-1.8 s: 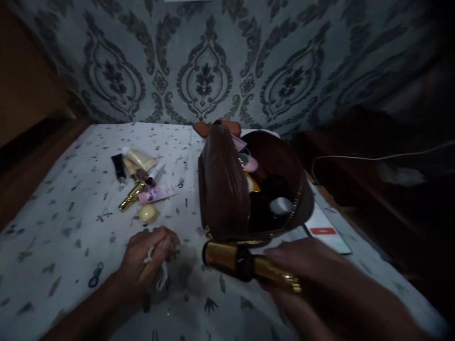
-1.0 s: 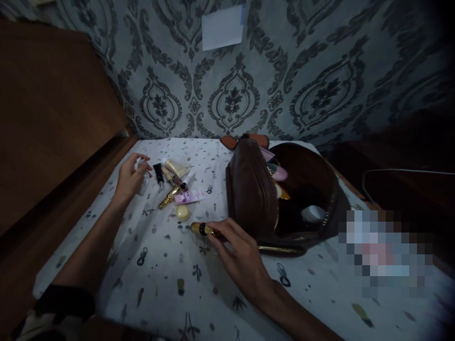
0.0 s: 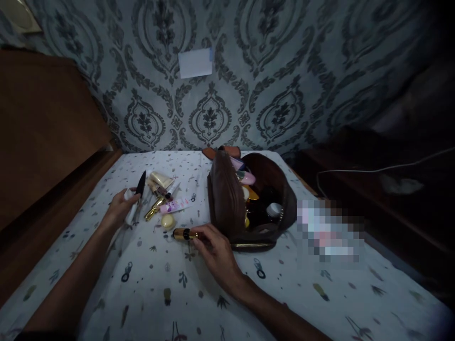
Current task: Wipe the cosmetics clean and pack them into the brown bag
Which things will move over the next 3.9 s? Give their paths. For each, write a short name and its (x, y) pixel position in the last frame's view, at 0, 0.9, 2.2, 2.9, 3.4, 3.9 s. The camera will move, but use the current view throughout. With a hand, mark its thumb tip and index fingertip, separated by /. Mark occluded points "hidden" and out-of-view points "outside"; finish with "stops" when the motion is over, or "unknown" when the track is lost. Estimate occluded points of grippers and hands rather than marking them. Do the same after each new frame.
gold and black cosmetic bottle: (187, 234) (194, 239) (200, 245) hidden hidden hidden
black tube with silver cap: (140, 187) (187, 223) (184, 260) (188, 236) (179, 248) (180, 243)
white wipe: (130, 197) (171, 235) (177, 229) (181, 236) (169, 226) (171, 228)
left hand: (143, 194)/(139, 189) (186, 238)/(183, 222) (186, 211)/(178, 202) (187, 228)/(178, 200) (173, 210)/(175, 215) (179, 219)/(177, 208)
right hand: (196, 238)/(190, 234) (194, 244)/(188, 235) (178, 260)/(180, 257) (182, 240)/(180, 225) (174, 261)/(172, 245) (178, 250)/(177, 241)

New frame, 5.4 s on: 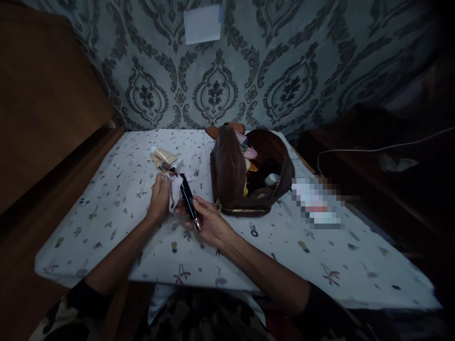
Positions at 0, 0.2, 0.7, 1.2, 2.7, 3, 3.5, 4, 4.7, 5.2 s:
black tube with silver cap: (189, 200) (193, 197) (193, 196) (188, 203) (190, 201) (190, 199) (180, 199) (185, 197) (180, 192) (186, 185)
white wipe: (174, 189) (184, 191) (178, 187) (176, 189) hidden (176, 190) (166, 188) (173, 194) (170, 201) (176, 206)
left hand: (169, 177)/(177, 175) (186, 191)/(186, 176) (181, 187)/(181, 187) (179, 185)/(177, 173) unknown
right hand: (190, 199)/(188, 199) (195, 196)/(195, 194) (197, 196)/(193, 192) (192, 202)/(186, 194) (195, 200)/(190, 197) (193, 201)/(192, 197) (186, 211)/(183, 200) (191, 204)/(187, 200) (190, 204)/(188, 210) (198, 200)/(199, 196)

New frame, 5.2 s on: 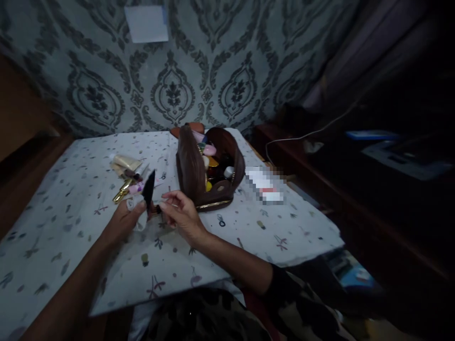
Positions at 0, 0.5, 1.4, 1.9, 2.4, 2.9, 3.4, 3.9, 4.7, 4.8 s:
black tube with silver cap: (149, 190) (161, 204) (257, 95) (208, 115) hidden hidden hidden hidden hidden hidden
white tube with black cap: (143, 170) (143, 170) (143, 170) (143, 170) (143, 170) (143, 170) (143, 170) (141, 167) (152, 199) (155, 202)
white wipe: (139, 214) (136, 214) (138, 209) (138, 206) (137, 204) (135, 204) (103, 192) (109, 201) (119, 216) (124, 220)
left hand: (152, 201)/(149, 208) (152, 193)/(151, 187) (153, 191)/(154, 192) unknown
right hand: (160, 203)/(164, 198) (161, 210)/(158, 197) (271, 82)/(265, 80) (208, 109)/(206, 114) (197, 130)/(195, 130) (223, 118)/(218, 128) (170, 225)/(164, 232) (155, 217)/(155, 225) (163, 198)/(162, 199) (163, 199)/(162, 201)

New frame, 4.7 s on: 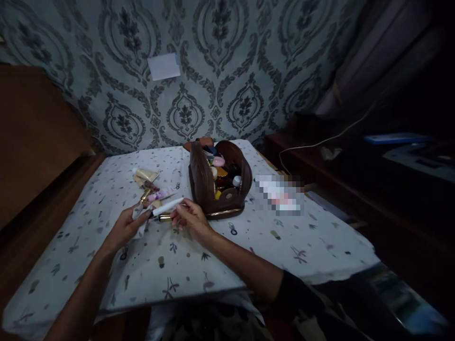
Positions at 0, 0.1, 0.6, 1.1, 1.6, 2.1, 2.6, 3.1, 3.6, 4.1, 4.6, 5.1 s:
white tube with black cap: (167, 207) (170, 209) (174, 222) (173, 228) (174, 226) (160, 223) (168, 206) (171, 212) (170, 224) (171, 216) (184, 207) (167, 232)
white wipe: (141, 220) (144, 223) (170, 217) (163, 205) (165, 208) (142, 203) (163, 224) (163, 229) (150, 238) (152, 233) (161, 225) (158, 218)
left hand: (153, 210)/(152, 211) (156, 213)/(156, 213) (178, 219)/(176, 194) (170, 199)/(165, 209) (173, 205)/(175, 198) (150, 192)/(153, 208) (173, 207)/(176, 198) (168, 202)/(169, 227) (169, 219)/(175, 232) (168, 204)/(171, 220) (173, 208)/(171, 215) (170, 205)/(162, 219)
right hand: (176, 205)/(176, 206) (177, 205)/(176, 208) (176, 207)/(176, 216) (166, 225)/(169, 219) (170, 214)/(169, 219) (162, 227)/(169, 228) (170, 213)/(172, 221) (169, 214)/(170, 210) (174, 213)/(167, 212) (183, 200)/(178, 204) (171, 214)/(170, 214) (159, 239)/(165, 239)

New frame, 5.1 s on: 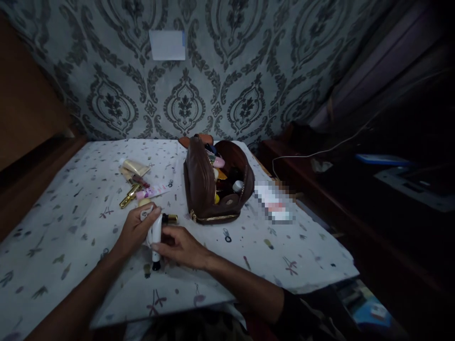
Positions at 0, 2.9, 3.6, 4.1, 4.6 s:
white tube with black cap: (156, 239) hidden (233, 164) stops
white wipe: (148, 223) hidden hidden (209, 133) (209, 133)
right hand: (148, 249)/(154, 247) (235, 155)/(231, 159) (222, 149)/(224, 154) (218, 142)/(215, 146) (221, 153)/(215, 148)

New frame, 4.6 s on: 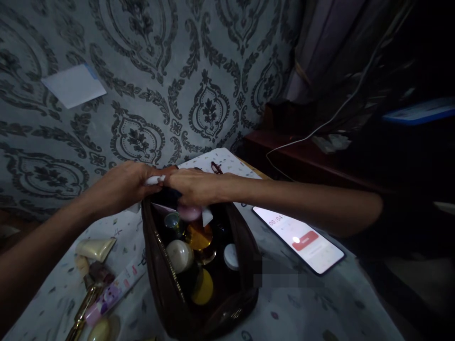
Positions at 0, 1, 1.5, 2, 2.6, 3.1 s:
right hand: (184, 201)/(173, 196) (181, 197)/(169, 190) (178, 197)/(176, 192) (175, 194)/(179, 199) (161, 208)/(173, 210) (172, 192)/(167, 191)

